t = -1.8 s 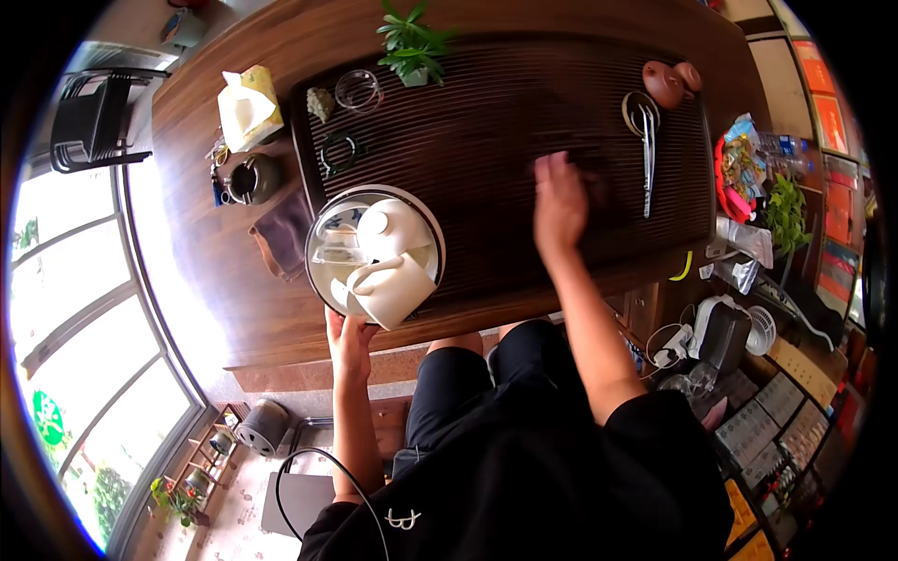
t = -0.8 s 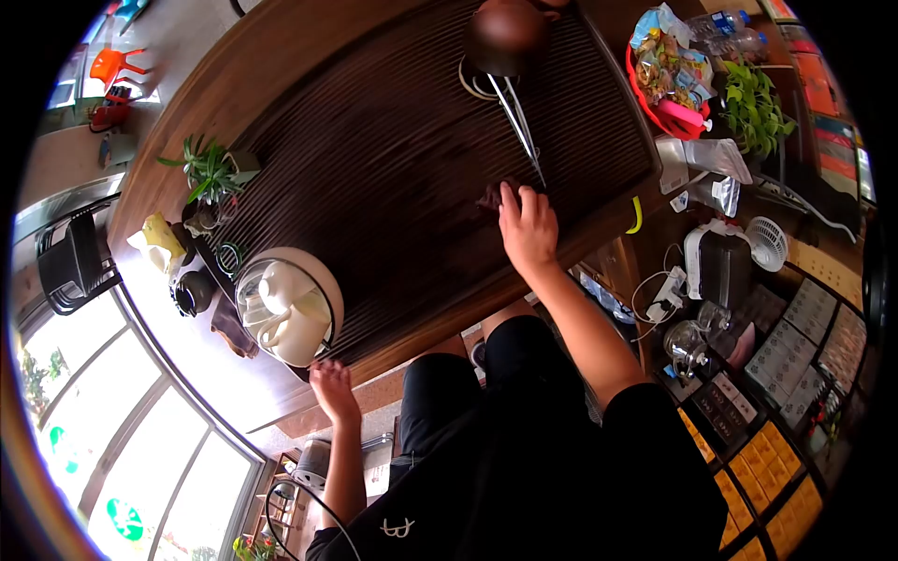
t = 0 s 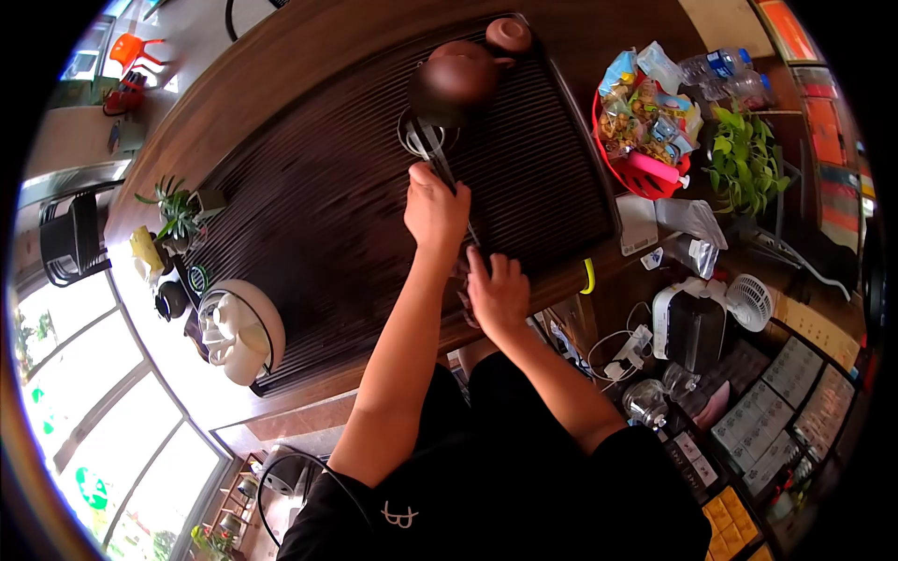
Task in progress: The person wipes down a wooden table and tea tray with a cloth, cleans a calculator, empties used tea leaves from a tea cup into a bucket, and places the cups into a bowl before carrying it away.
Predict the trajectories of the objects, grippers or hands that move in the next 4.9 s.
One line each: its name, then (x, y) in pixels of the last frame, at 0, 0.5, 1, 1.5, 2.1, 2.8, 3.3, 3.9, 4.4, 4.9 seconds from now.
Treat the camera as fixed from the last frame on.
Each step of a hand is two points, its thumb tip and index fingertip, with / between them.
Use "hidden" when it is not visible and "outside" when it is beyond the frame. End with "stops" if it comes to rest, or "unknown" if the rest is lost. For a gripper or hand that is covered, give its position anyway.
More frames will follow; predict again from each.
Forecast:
dark brown wiping cloth: (470, 292) (542, 124) (532, 67) (569, 138) (593, 254) (568, 254) (469, 298) (399, 335) (328, 373) (331, 310)
left hand: (458, 180)/(427, 171) (458, 177)/(426, 155) (435, 176)/(422, 166) (437, 177)/(425, 170) (436, 179)/(428, 171) (440, 186)/(429, 178) (429, 186)/(425, 178) (313, 278)/(336, 265) (235, 320)/(247, 307) (302, 306)/(293, 299)
right hand: (476, 274)/(474, 249) (557, 113)/(560, 89) (541, 74)/(543, 59) (577, 155)/(585, 140) (603, 232)/(609, 241) (575, 249)/(581, 258) (468, 298)/(477, 303) (391, 344)/(409, 342) (329, 364)/(330, 365) (374, 312)/(383, 305)

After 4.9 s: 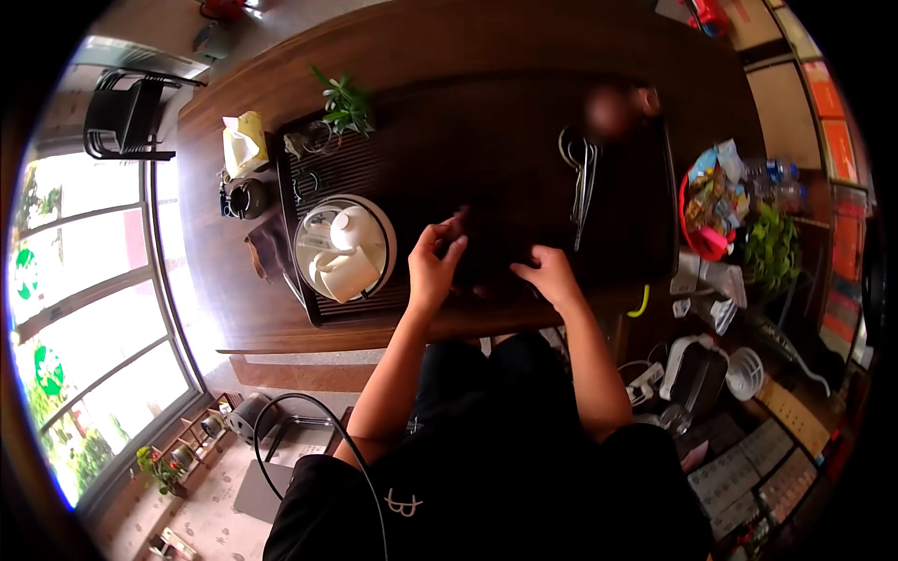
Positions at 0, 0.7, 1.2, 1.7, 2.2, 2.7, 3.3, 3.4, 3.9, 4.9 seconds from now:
dark brown wiping cloth: (480, 252) (384, 91) (491, 72) (500, 84) (525, 84) (575, 78) (663, 37) (669, 79) (633, 86) (648, 86)
left hand: (464, 239)/(453, 231) (442, 164)/(424, 149) stops
right hand: (513, 268)/(519, 264) (397, 94)/(395, 90) (501, 77)/(496, 78) (458, 100)/(460, 88) (480, 91)/(483, 94) (587, 81)/(587, 85) (681, 45)/(673, 41) (669, 79)/(664, 79) (645, 92)/(635, 86) (655, 94)/(649, 89)

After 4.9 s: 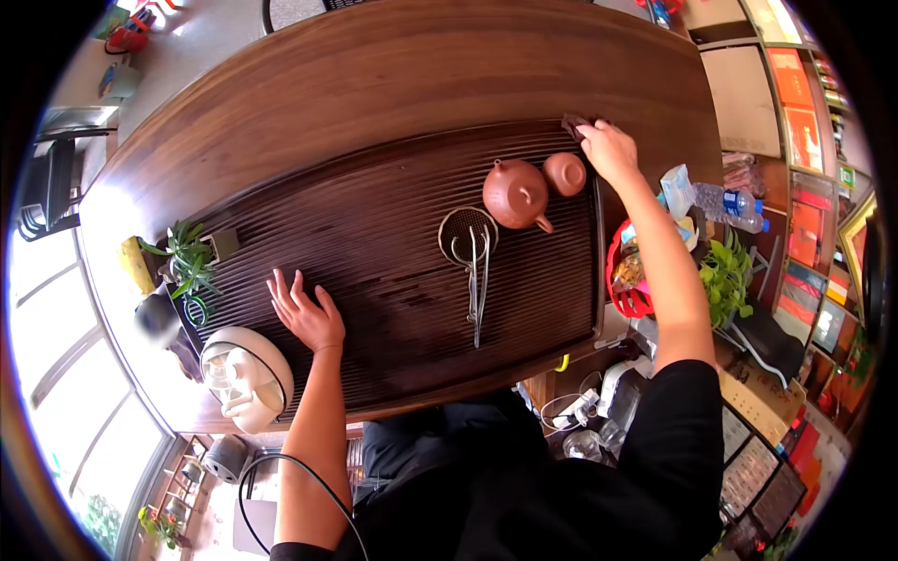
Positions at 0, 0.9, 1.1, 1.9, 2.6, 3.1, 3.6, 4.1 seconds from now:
dark brown wiping cloth: (577, 126) (516, 309) (390, 235) (398, 226) (391, 231) (401, 222) (383, 234) (383, 233)
right hand: (585, 137)/(578, 129) (480, 258)/(493, 234) (389, 186)/(405, 161) (408, 175)/(403, 171) (377, 178)/(378, 175) (409, 171)/(407, 167) (352, 190)/(349, 183) (427, 232)/(402, 214)

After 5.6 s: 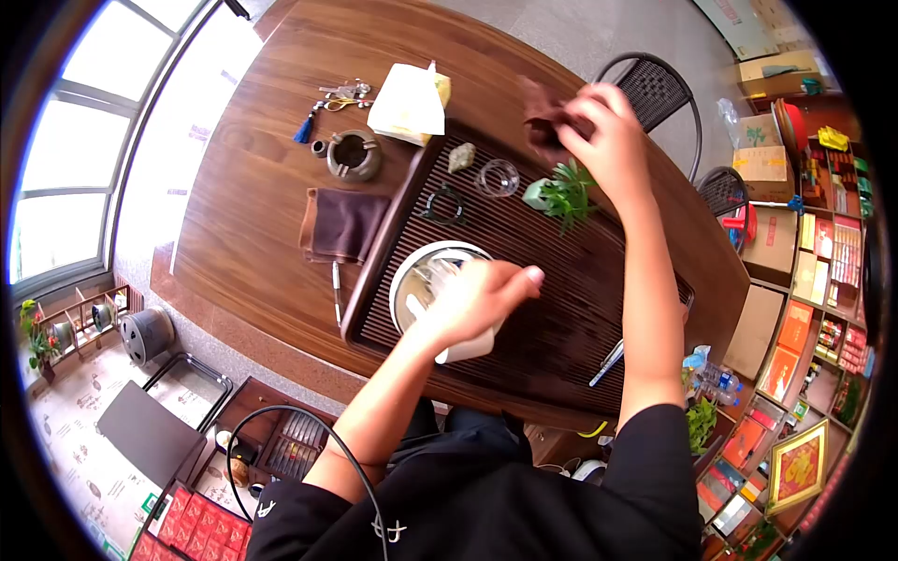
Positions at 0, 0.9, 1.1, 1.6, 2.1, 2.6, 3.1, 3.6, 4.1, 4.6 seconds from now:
dark brown wiping cloth: (547, 119) (451, 127) (438, 129) (423, 133) (409, 180) (394, 220) (378, 285) (364, 323) (375, 337) (372, 328)
yellow tissue pack: (411, 102) (414, 98) (407, 85) stops
left hand: (536, 277)/(527, 289) (392, 110)/(396, 113) (381, 101)/(392, 102) (314, 189)/(343, 181) (325, 263)/(337, 253) (293, 298)/(292, 291) (306, 297)/(304, 296) stops
right hand: (564, 129)/(573, 116) (451, 119)/(453, 104) (449, 135)/(451, 128) (427, 165)/(432, 160) (399, 221)/(404, 218) (381, 264)/(384, 258) (358, 323)/(358, 311) (352, 359)/(357, 349) (376, 374)/(368, 357) (356, 345)/(357, 342)

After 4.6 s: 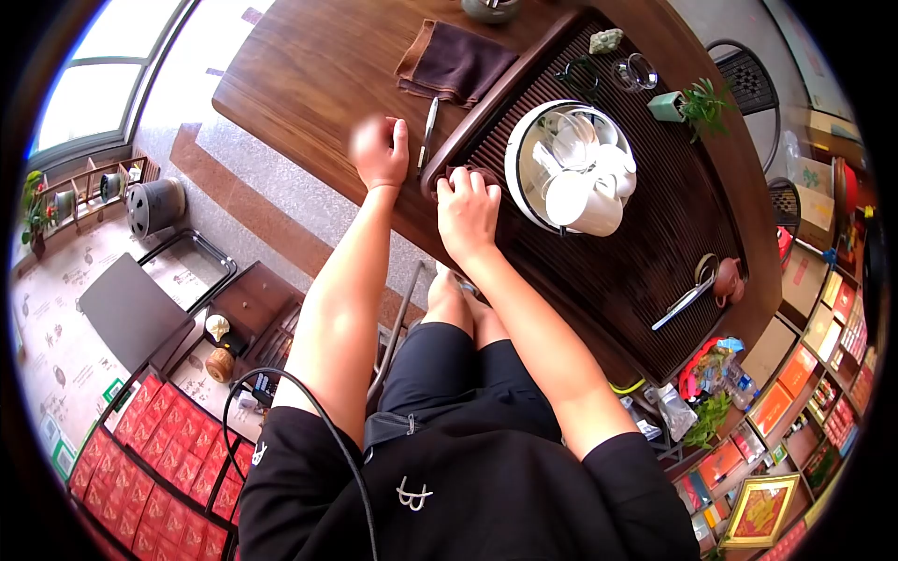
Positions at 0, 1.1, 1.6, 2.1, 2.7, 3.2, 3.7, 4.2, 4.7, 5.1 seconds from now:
dark brown wiping cloth: (471, 175) (541, 248) (603, 302) (629, 334) (662, 380) (643, 408) (616, 367) (606, 337) (636, 377) (667, 415)
left hand: (404, 121)/(397, 125) (388, 117)/(392, 120) (369, 163)/(373, 156) (549, 323)/(545, 320) (580, 364)/(578, 356) (632, 424)/(650, 400) (607, 367)/(606, 352) (604, 336)/(610, 324) (617, 367)/(624, 357) (597, 326)/(598, 318)
right hand: (444, 191)/(445, 190) (521, 263)/(527, 257) (583, 314)/(587, 310) (618, 345)/(620, 342) (661, 378)/(658, 381) (676, 408)/(674, 398) (653, 380)/(651, 376) (624, 361)/(627, 351) (654, 387)/(657, 382) (687, 426)/(684, 418)

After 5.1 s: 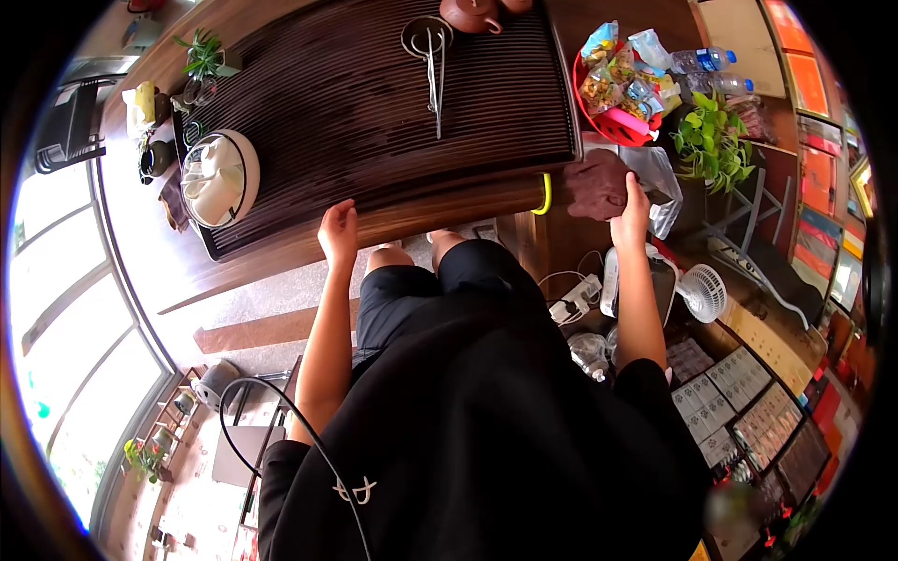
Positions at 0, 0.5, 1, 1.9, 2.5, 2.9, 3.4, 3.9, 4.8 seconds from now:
dark brown wiping cloth: (595, 185) (501, 131) (530, 113) (322, 125) (275, 60) (295, 100) (152, 183) (203, 171) (132, 350)
white bowl with tea cups: (220, 178) (220, 178) (220, 178) (220, 178) (220, 178) (220, 178) (211, 184) (213, 185) (144, 358)
left hand: (351, 209)/(349, 203) (356, 214)/(353, 205) (326, 234)/(329, 226) (236, 257)/(246, 249) (214, 237)/(220, 228) (217, 217)/(215, 206) (211, 218)/(206, 205) (210, 220)/(205, 207) (152, 385)/(149, 370)
right hand: (632, 173)/(621, 168) (457, 158)/(464, 127) (494, 122)/(507, 102) (329, 128)/(330, 123) (257, 96)/(260, 80) (280, 143)/(276, 130) (148, 213)/(144, 197) (178, 143)/(210, 128) (118, 357)/(126, 315)

